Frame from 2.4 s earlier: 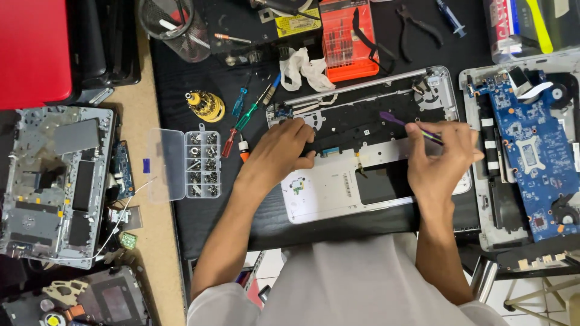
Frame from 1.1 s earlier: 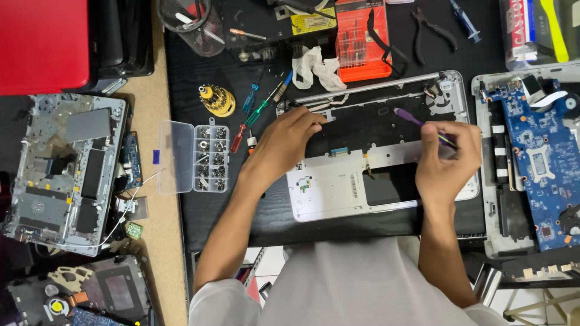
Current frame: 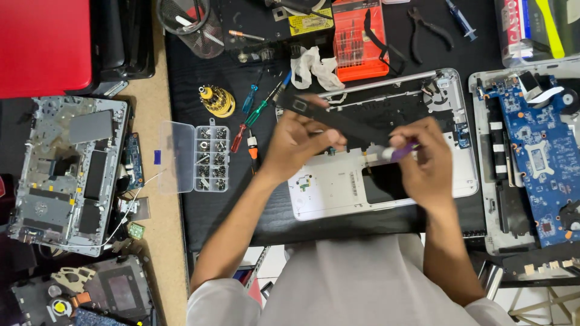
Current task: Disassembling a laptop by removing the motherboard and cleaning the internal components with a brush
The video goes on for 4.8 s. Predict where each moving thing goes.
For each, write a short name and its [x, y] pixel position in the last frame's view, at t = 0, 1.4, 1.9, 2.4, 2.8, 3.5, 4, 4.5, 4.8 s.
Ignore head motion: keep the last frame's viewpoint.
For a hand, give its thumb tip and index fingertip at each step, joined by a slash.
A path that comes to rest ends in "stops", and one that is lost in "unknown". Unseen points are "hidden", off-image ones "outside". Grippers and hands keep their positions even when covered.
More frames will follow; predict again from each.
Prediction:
purple toothbrush: [408, 149] [408, 126] [417, 129] [415, 130] [431, 126] [423, 129] [425, 127] [424, 126] [401, 130]
long flat black strip: [337, 119] [360, 127] stops
left hand: [335, 136]/[325, 103] [327, 136]/[330, 128] [326, 136]/[329, 128] [326, 136]/[329, 127] [326, 136]/[329, 129] [325, 135]/[328, 128] [321, 136]/[329, 128] stops
right hand: [395, 136]/[391, 136] [407, 127]/[411, 123] [423, 120]/[435, 126] [420, 120]/[431, 125] [434, 115]/[444, 124] [427, 117]/[436, 125] [430, 115]/[439, 122] [423, 117]/[434, 118] [397, 124]/[408, 121]

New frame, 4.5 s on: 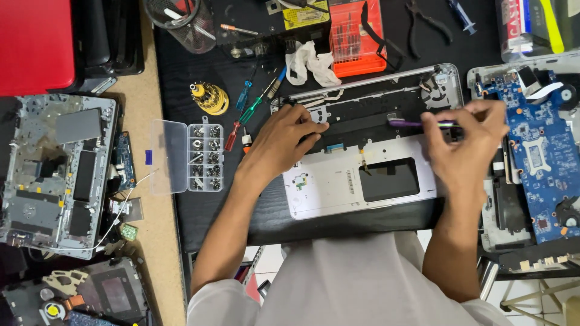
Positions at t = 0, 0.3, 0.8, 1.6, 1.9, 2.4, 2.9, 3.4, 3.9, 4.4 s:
purple toothbrush: [424, 124] [401, 128] [361, 134] [409, 115] [356, 135] [387, 124] [371, 129] [372, 120] [369, 122] [357, 127]
long flat black strip: [357, 124] [357, 124] [355, 125] [357, 125] [352, 126] [357, 126] [356, 126] [349, 127] [350, 127] [347, 131]
right hand: [423, 115]/[434, 116] [396, 122]/[407, 119] [359, 128]/[370, 129] [405, 112]/[413, 114] [355, 130]/[363, 132] [391, 118]/[399, 120] [374, 122]/[381, 125] [370, 120]/[376, 124] [365, 121]/[371, 123] [360, 122]/[365, 124]

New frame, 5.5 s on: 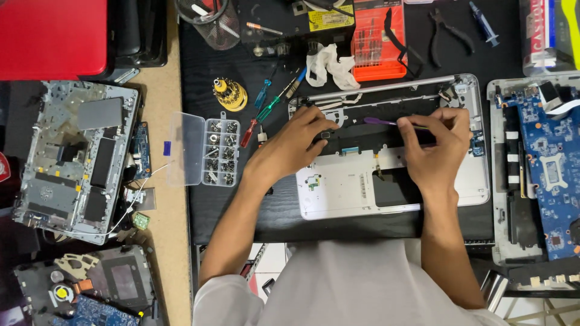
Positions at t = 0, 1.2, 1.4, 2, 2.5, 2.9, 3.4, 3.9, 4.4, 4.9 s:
purple toothbrush: [399, 124] [361, 123] [359, 131] [370, 120] [350, 126] [349, 131] [350, 124] [348, 133] [347, 133] [355, 122]
long flat black strip: [365, 132] [357, 131] [355, 132] [360, 131] [349, 134] stops
left hand: [326, 143]/[336, 128] [321, 142]/[320, 140] [321, 142]/[320, 139] [321, 142]/[320, 138] [315, 140]/[324, 134] [314, 142]/[323, 126] [313, 141]/[321, 125] [313, 141]/[321, 124] [314, 143]/[323, 127] [320, 151]/[322, 126]
right hand: [404, 119]/[407, 123] [361, 122]/[366, 115] [357, 127]/[361, 120] [366, 123]/[372, 118] [348, 126]/[352, 121] [348, 128]/[351, 122] [346, 130]/[350, 124] [346, 129]/[348, 125] [347, 128]/[349, 125] [353, 123]/[357, 117]

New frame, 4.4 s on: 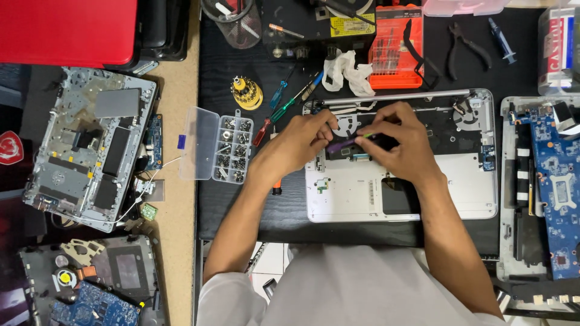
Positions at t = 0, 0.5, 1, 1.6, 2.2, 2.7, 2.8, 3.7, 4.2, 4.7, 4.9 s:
purple toothbrush: [359, 139] [368, 128] [369, 137] [377, 133] [384, 131] [387, 137] [393, 124] [374, 136] [381, 137] [378, 137] [365, 137]
long flat black strip: [361, 142] [365, 141] [364, 141] [371, 140] [374, 141] [376, 140] [377, 141] [371, 141] stops
left hand: [325, 146]/[335, 131] [331, 155]/[335, 131] [330, 153]/[334, 130] [332, 151]/[338, 135] [331, 151]/[341, 141] [332, 151]/[340, 139] [333, 153]/[340, 139] [337, 149]/[339, 141] [337, 150]/[347, 134] [337, 152]/[348, 129] [337, 153]/[347, 128]
right hand: [359, 134]/[362, 130] [366, 130]/[370, 124] [366, 137]/[370, 134] [373, 135]/[379, 130] [382, 134]/[388, 129] [386, 132]/[392, 128] [394, 124]/[399, 119] [374, 134]/[378, 130] [382, 134]/[385, 130] [378, 135]/[381, 131] [367, 136]/[369, 131]

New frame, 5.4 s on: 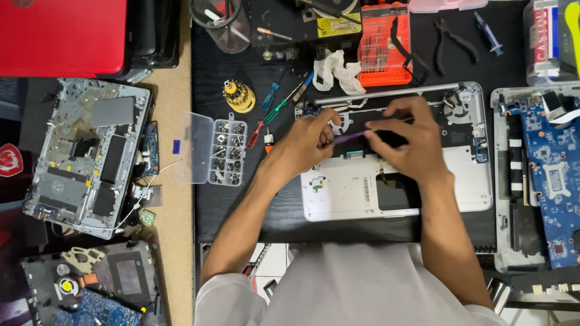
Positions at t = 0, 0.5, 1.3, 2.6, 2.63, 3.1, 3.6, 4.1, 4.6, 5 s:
purple toothbrush: [366, 132] [385, 130] [409, 121] [364, 135] [359, 135] [362, 133] [364, 130] stops
left hand: [331, 151]/[340, 127] [330, 151]/[339, 127] [331, 147]/[336, 139] [335, 147]/[343, 123] [335, 147]/[343, 123] [336, 146]/[342, 123] [336, 143]/[341, 123] [333, 145]/[340, 129] [334, 144]/[335, 130] [333, 145]/[333, 130]
right hand: [366, 131]/[368, 127] [384, 127]/[387, 123] [409, 115]/[413, 110] [364, 134]/[366, 129] [361, 134]/[362, 130] [366, 132]/[367, 127] [369, 128]/[371, 122] [368, 127]/[370, 121] [370, 130]/[373, 125] [371, 131]/[373, 127]

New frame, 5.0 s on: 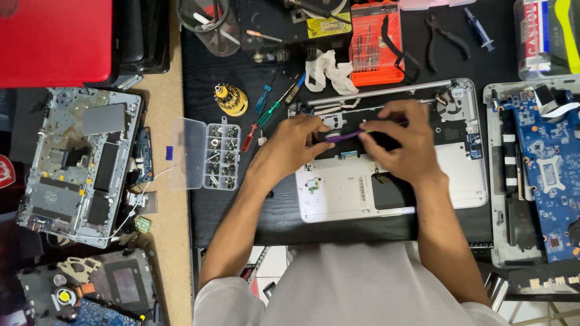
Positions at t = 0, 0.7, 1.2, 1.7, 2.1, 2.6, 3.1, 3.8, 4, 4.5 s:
purple toothbrush: [361, 132] [372, 134] [366, 133] [399, 111] [388, 138] [378, 147] [373, 156] [373, 154] [412, 138] [428, 131]
long flat black strip: [357, 133] [362, 132] [360, 132] [366, 128] [371, 128] [373, 126] [375, 128] [371, 131] stops
left hand: [328, 146]/[327, 131] [329, 148]/[327, 132] [330, 150]/[325, 135] [332, 154]/[323, 140] [334, 155]/[329, 138] [335, 151]/[328, 143] [339, 151]/[339, 138] [335, 152]/[332, 143] stops
right hand: [365, 132]/[367, 127] [373, 132]/[376, 127] [368, 130]/[371, 125] [400, 113]/[402, 108] [398, 144]/[393, 135] [393, 159]/[385, 147] [387, 166]/[380, 156] [389, 166]/[386, 161] [415, 156]/[413, 148] [432, 151]/[431, 138]

